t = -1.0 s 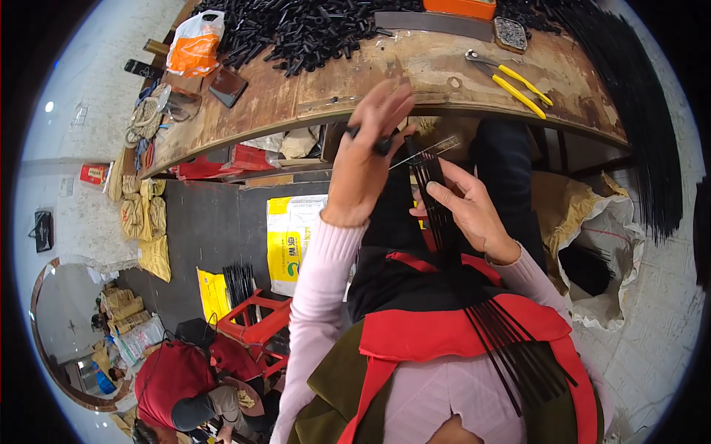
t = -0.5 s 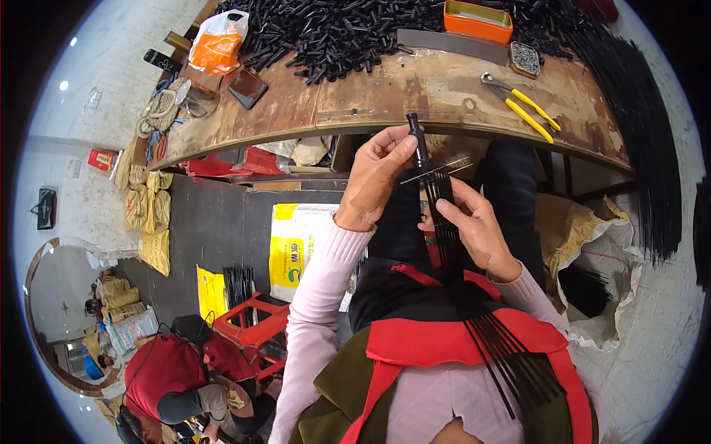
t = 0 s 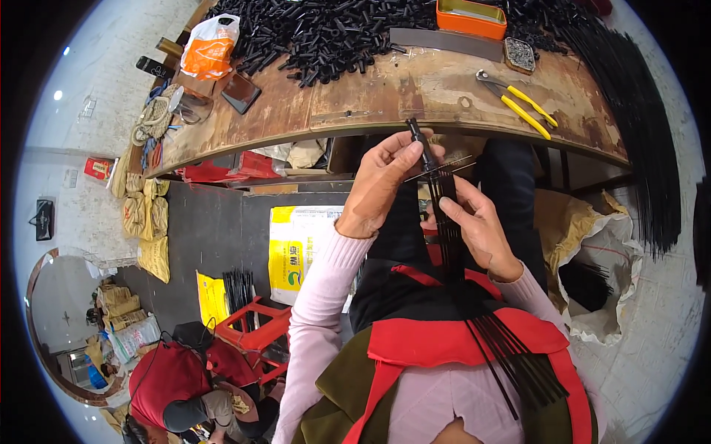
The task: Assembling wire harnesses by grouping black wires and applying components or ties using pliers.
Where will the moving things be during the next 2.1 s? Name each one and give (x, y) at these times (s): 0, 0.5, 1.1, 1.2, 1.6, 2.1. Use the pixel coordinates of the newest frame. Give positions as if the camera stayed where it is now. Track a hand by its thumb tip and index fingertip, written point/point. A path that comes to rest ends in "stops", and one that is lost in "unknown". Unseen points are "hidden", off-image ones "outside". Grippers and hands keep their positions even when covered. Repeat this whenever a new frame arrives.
left hand: (422, 146)/(426, 138) (423, 148)/(423, 137) (423, 148)/(420, 133) (422, 148)/(421, 133) (425, 153)/(421, 132) (419, 180)/(410, 173)

